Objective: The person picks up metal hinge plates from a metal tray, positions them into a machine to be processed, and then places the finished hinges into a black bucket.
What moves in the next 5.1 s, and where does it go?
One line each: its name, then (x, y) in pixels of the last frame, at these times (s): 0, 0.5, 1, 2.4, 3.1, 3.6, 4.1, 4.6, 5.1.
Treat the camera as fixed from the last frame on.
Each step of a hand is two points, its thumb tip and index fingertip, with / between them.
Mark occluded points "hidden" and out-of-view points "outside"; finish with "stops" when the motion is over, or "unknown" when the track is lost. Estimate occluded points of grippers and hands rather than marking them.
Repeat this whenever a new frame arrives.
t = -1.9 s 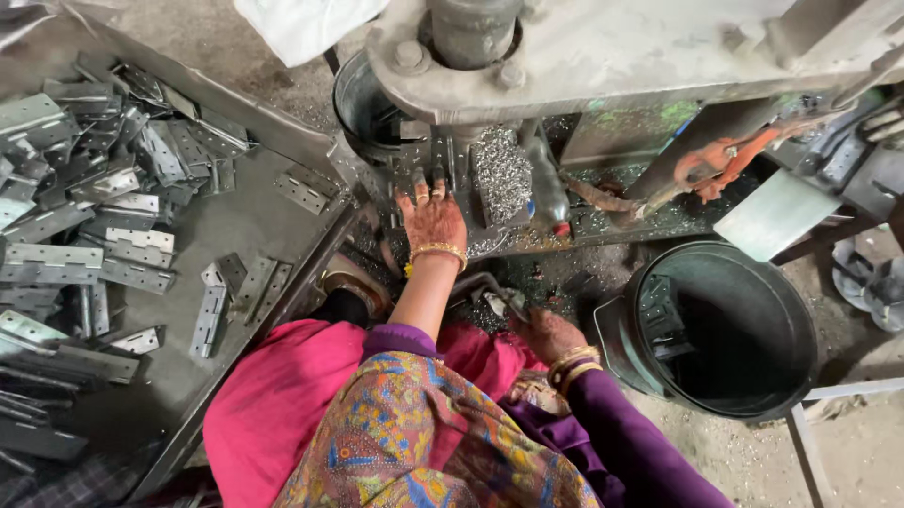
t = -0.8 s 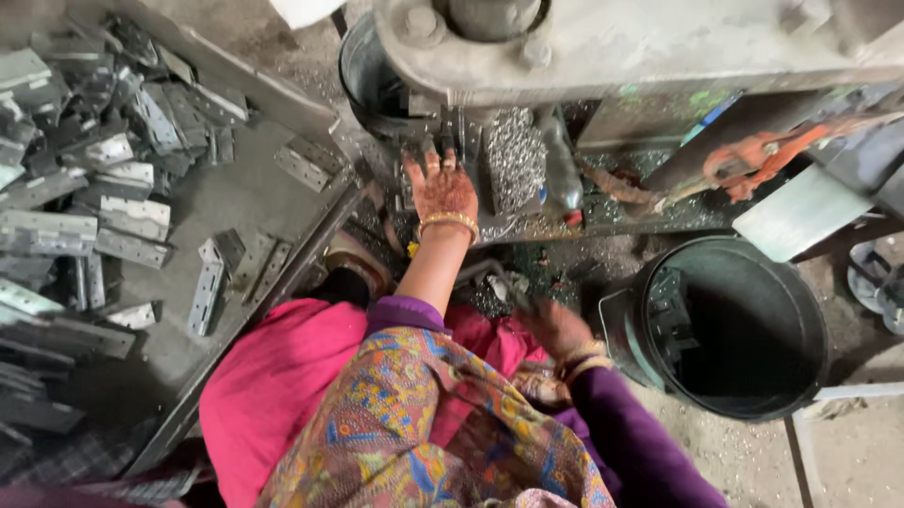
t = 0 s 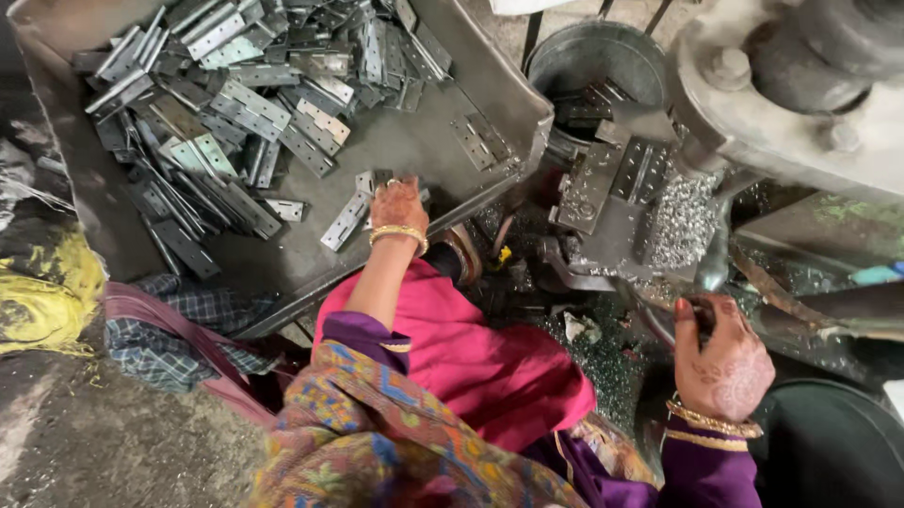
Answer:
bent metal lever handle: (650, 316) (664, 313) (659, 313) (621, 339) (632, 335) (661, 319) (673, 322) (642, 327) (630, 337)
steel hinge: (401, 195) (432, 203) (606, 212) (640, 184) (642, 172) (637, 213) (647, 211) (638, 205) (637, 198)
left hand: (410, 207)/(412, 192) (440, 210)/(441, 198) (611, 241)/(608, 212) (634, 227)/(631, 211) (639, 208)/(635, 196) (635, 275)/(627, 239) (651, 232)/(645, 221) (636, 240)/(625, 229) (627, 239)/(628, 223)
right hand: (681, 308)/(699, 311) (674, 317)/(694, 312) (676, 320)/(698, 315) (628, 367)/(639, 373) (631, 376)/(642, 382) (679, 336)/(708, 326) (694, 319)/(708, 317) (645, 356)/(664, 352) (632, 366)/(643, 368)

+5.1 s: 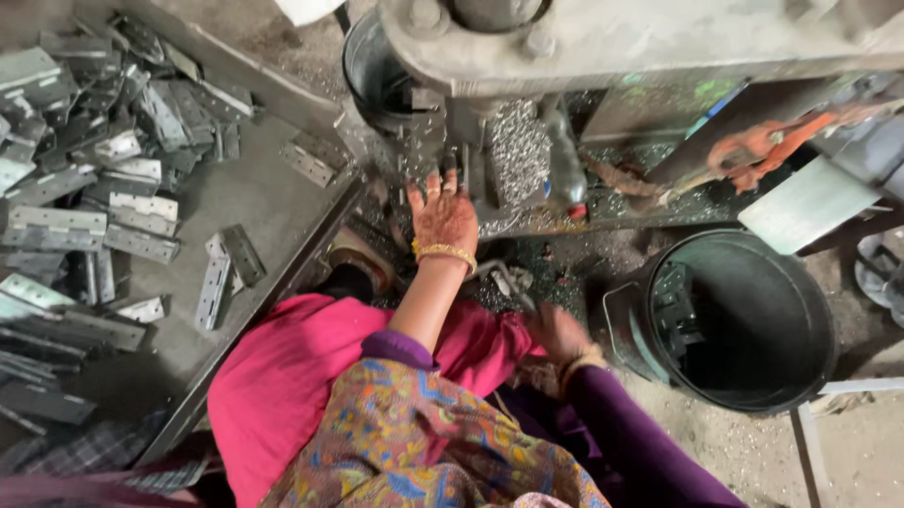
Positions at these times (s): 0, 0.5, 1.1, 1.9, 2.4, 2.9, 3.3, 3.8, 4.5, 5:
bent metal lever handle: (514, 286) (515, 291) (514, 281) (512, 277) (506, 281) (504, 287) (503, 256) (496, 258) (513, 271) (510, 264)
steel hinge: (458, 164) (460, 158) (458, 151) (457, 141) (450, 140) (462, 140) stops
steel hinge: (212, 292) (212, 292) (212, 292) (212, 292) (212, 292) (212, 292) (180, 304) (200, 275) (493, 221) (516, 243)
left hand: (464, 205)/(461, 189) (462, 191)/(460, 178) (457, 196)/(458, 177) (462, 178)/(455, 172) (455, 186)/(453, 172) (447, 191)/(442, 164) (233, 288)/(206, 277) (244, 270)/(231, 256) (497, 236)/(490, 201) (487, 242)/(490, 219)
right hand: (524, 312)/(537, 308) (524, 312)/(536, 305) (518, 313)/(536, 314) (522, 312)/(539, 312) (520, 318)/(534, 314) (515, 324)/(530, 316) (530, 246)/(547, 246) (523, 243)/(535, 245) (524, 280)/(545, 222) (544, 262)/(550, 222)

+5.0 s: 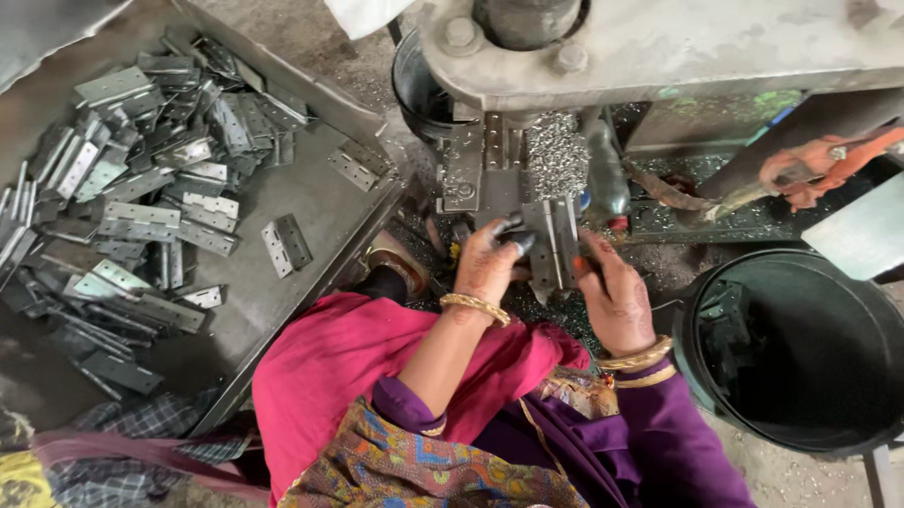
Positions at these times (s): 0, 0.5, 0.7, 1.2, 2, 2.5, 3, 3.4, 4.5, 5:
bent metal lever handle: (546, 264) (543, 255) (544, 255) (546, 268) (553, 295) (548, 290) (552, 285) (547, 298) (547, 272) (547, 290)
steel hinge: (551, 243) (499, 200) (498, 197) (490, 176) (499, 160) (492, 144) (497, 145) (493, 142) (494, 203) (494, 168)
left hand: (523, 243)/(526, 220) (505, 213)/(491, 195) (520, 234)/(498, 212) (502, 215)/(496, 204) (498, 198)/(498, 184) (493, 192)/(490, 174) (496, 190)/(494, 178) (500, 182)/(498, 169) (515, 236)/(494, 213) (493, 205)/(493, 188)
right hand: (581, 263)/(587, 223) (562, 258)/(570, 241) (563, 257)/(572, 245) (573, 300)/(581, 287) (556, 326)/(573, 330) (558, 327)/(576, 327) (561, 324)/(580, 324) (556, 332)/(572, 330) (552, 297)/(579, 269) (557, 322)/(574, 323)

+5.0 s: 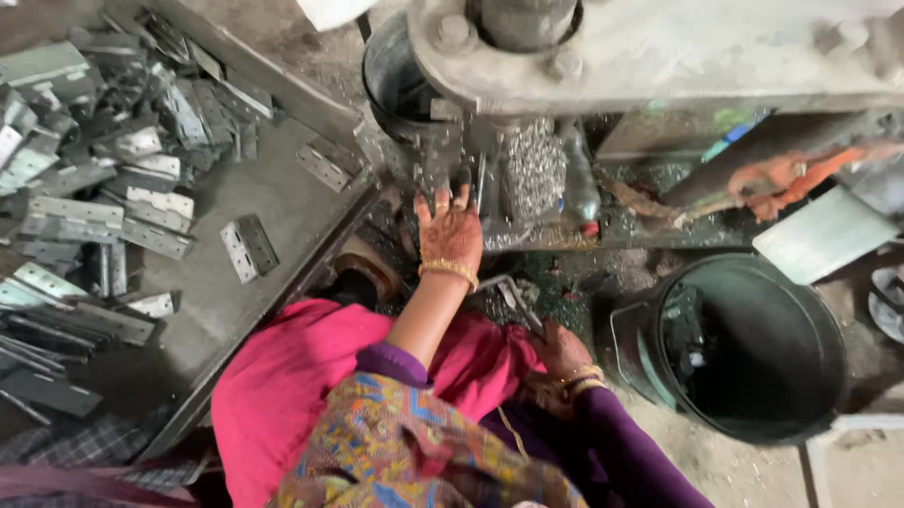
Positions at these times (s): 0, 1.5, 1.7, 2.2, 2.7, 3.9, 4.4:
bent metal lever handle: (520, 301) (514, 304) (503, 287) (520, 308) (513, 298) stops
steel hinge: (475, 181) (443, 162) (443, 162) (443, 162) (443, 162) hidden hidden
steel hinge: (249, 248) (249, 248) (218, 248) (265, 253) (293, 242) (470, 168) (469, 150)
left hand: (470, 215)/(469, 198) (394, 213)/(393, 196) (236, 243)/(237, 243) (272, 248)/(244, 239) (296, 244)/(295, 230) (472, 205)/(470, 185) (472, 194)/(470, 179)
right hand: (529, 332)/(545, 333) (535, 338)/(548, 321) (520, 323)/(539, 306) (532, 343)/(544, 331) (521, 332)/(541, 305) (530, 329)/(542, 325) (527, 329)/(538, 323)

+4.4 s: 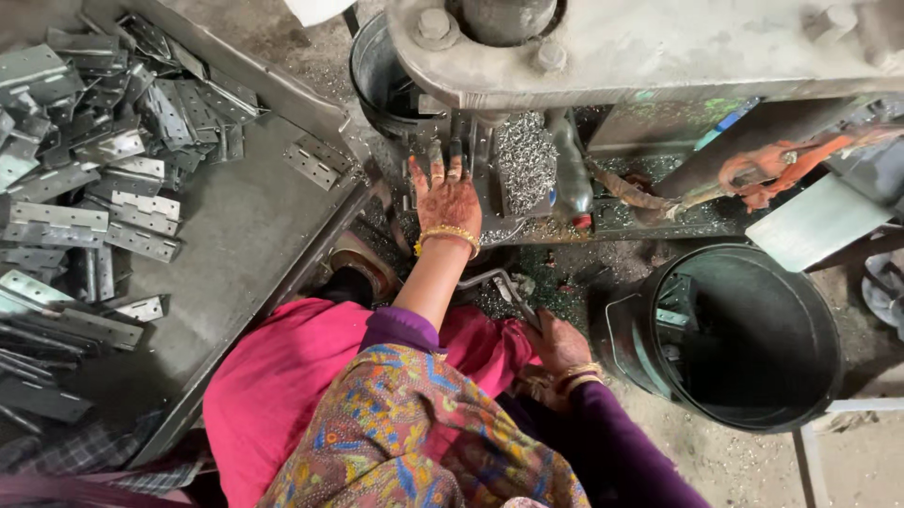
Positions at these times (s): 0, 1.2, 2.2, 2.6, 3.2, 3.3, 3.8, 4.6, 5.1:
bent metal lever handle: (514, 294) (516, 281) (521, 268) (518, 289) (519, 290) (519, 273) (516, 283) (517, 293) (522, 297)
steel hinge: (463, 141) (471, 141) (472, 187) (467, 177) (468, 184) (470, 176) (466, 172) (467, 149) (468, 139)
left hand: (467, 186)/(465, 171) (480, 189)/(472, 173) (472, 223)/(466, 212) (468, 208)/(463, 190) (471, 209)/(468, 194) (471, 211)/(466, 197) (468, 204)/(465, 194) (466, 201)/(464, 184) (477, 183)/(473, 169)
right hand: (524, 323)/(536, 317) (537, 305)/(557, 290) (542, 263)/(554, 259) (525, 316)/(542, 313) (526, 312)/(539, 312) (529, 309)/(545, 311) (532, 317)/(548, 314) (522, 333)/(538, 327) (531, 328)/(546, 316)

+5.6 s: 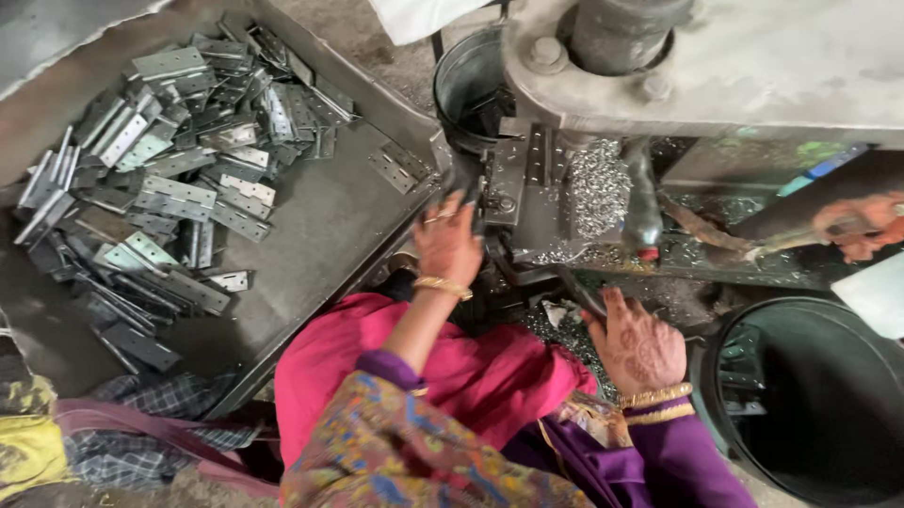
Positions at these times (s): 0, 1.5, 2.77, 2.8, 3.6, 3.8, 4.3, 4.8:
bent metal lever handle: (576, 286) (579, 281) (572, 300) (573, 308) (573, 312) (570, 299) stops
steel hinge: (397, 168) (526, 210) (539, 163) (541, 161) (543, 169) (540, 154) stops
left hand: (473, 238)/(465, 205) (533, 239)/(541, 232) (542, 207)/(538, 197) (543, 206)/(538, 194) (540, 210)/(538, 198) (538, 202)/(535, 192) (538, 203)/(537, 187) (545, 211)/(537, 194)
right hand: (589, 320)/(614, 300) (589, 300)/(612, 286) (585, 338)/(598, 337) (583, 338)/(597, 335) (578, 344)/(592, 347) (579, 335)/(594, 339) (578, 338)/(596, 339) (587, 325)/(604, 319)

